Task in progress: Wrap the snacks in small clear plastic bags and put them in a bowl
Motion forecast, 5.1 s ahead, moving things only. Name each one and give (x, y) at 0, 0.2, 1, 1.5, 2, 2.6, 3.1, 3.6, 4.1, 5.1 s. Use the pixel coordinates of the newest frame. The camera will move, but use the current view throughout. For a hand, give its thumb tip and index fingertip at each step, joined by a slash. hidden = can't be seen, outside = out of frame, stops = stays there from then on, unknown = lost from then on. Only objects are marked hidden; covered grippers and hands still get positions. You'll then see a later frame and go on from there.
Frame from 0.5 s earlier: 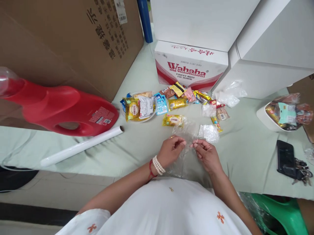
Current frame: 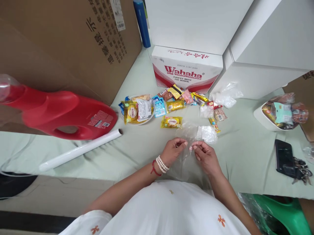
clear plastic wrap sheet: (188, 151) (188, 153) (189, 154) (189, 153) (188, 152) (190, 152) (194, 152) (197, 138) (194, 139) (190, 140)
left hand: (190, 143)/(187, 145) (192, 144)/(188, 146) (190, 147)/(186, 145) (190, 148)/(186, 145) (187, 144)/(185, 147) (186, 148)/(186, 149) (197, 145)/(193, 148) (194, 140)/(190, 144) (188, 136)/(191, 140) (182, 140)/(187, 144)
right hand: (193, 145)/(191, 145) (192, 145)/(190, 144) (192, 143)/(191, 144) (193, 143)/(193, 143) (197, 140)/(194, 144) (196, 147)/(197, 148) (201, 148)/(200, 148) (189, 158)/(180, 155) (200, 150)/(198, 150) (197, 145)/(196, 148)

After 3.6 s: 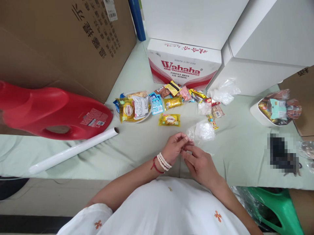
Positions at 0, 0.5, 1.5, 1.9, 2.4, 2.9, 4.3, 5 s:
clear plastic wrap sheet: (195, 136) (193, 137) (188, 138) (189, 144) (196, 141) (191, 145) (189, 144) (186, 141)
left hand: (193, 138)/(188, 142) (186, 134)/(189, 138) (180, 138)/(185, 142) (184, 142)/(188, 146) (184, 143)/(189, 143) (186, 153)/(190, 149) (188, 142)/(186, 142) (176, 133)/(172, 136)
right hand: (187, 156)/(179, 153) (199, 147)/(196, 147) (195, 142)/(195, 145) (192, 142)/(190, 144) (187, 144)/(189, 142) (190, 140)/(188, 144) (191, 141)/(190, 145) (194, 141)/(194, 146)

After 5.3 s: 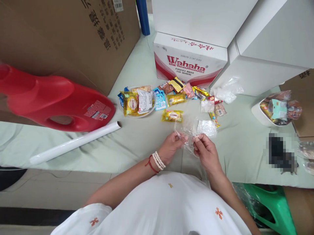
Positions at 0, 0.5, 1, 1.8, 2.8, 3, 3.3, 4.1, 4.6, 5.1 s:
clear plastic wrap sheet: (189, 137) (189, 139) (184, 135) (176, 138) (186, 148) (185, 152) (185, 149) (179, 149) (180, 150) (180, 147)
left hand: (186, 134)/(182, 137) (181, 132)/(179, 137) (167, 124)/(165, 130) (149, 145)/(148, 144) (162, 153)/(161, 155) (159, 157)/(163, 150) (159, 161)/(163, 151) (166, 148)/(165, 133) (167, 159)/(162, 134) (165, 152)/(163, 134)
right hand: (196, 138)/(195, 143) (208, 136)/(196, 139) (201, 140)/(201, 143) (197, 150)/(197, 152) (209, 157)/(209, 156) (218, 157)/(218, 155) (181, 160)/(175, 156) (193, 157)/(190, 150) (187, 134)/(186, 128) (176, 111)/(175, 111)

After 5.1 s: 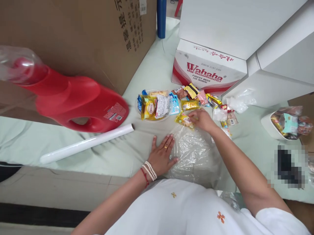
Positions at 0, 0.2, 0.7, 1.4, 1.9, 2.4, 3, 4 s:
clear plastic wrap sheet: (194, 154) (195, 153) (196, 153) (190, 152) (191, 151) (190, 140) (187, 145) (197, 150)
yellow snack packet: (185, 120) (186, 120) (204, 113) (187, 146) (190, 147) (190, 147) (187, 146) (195, 149)
left hand: (178, 158)/(175, 139) (178, 159)/(176, 139) (179, 158)/(176, 139) (164, 159)/(175, 149) (169, 165)/(172, 165) (165, 134)/(164, 129) (180, 151)/(181, 153) (188, 146)/(187, 138)
right hand: (190, 118)/(189, 117) (206, 111)/(203, 111) (206, 113)/(206, 113) (195, 152)/(190, 146) (215, 175)/(209, 174) (207, 132)/(203, 126) (195, 153)/(184, 147) (206, 148)/(208, 142)

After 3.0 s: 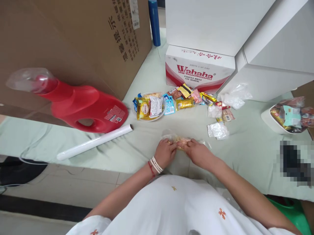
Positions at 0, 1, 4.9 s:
clear plastic wrap sheet: (182, 142) (190, 146) outside
yellow snack packet: (182, 143) (189, 146) outside
clear plastic bowl: (150, 108) (150, 108) (195, 96)
left hand: (175, 149)/(177, 151) (183, 143)/(182, 135) (188, 98)/(187, 97)
right hand: (189, 149)/(179, 144) (201, 145)/(203, 139) (258, 156)/(256, 155)

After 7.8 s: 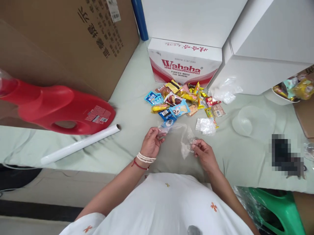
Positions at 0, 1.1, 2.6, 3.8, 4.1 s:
clear plastic wrap sheet: (183, 136) (188, 154) (193, 152) (199, 148) (195, 151)
left hand: (160, 128)/(157, 131) (184, 150)/(180, 150) (192, 146)/(189, 147) (190, 147)/(189, 149) (184, 138)/(190, 144)
right hand: (192, 145)/(194, 145) (206, 154)/(204, 151) (199, 148)/(199, 141) (213, 142)/(210, 135) (200, 143)/(201, 143)

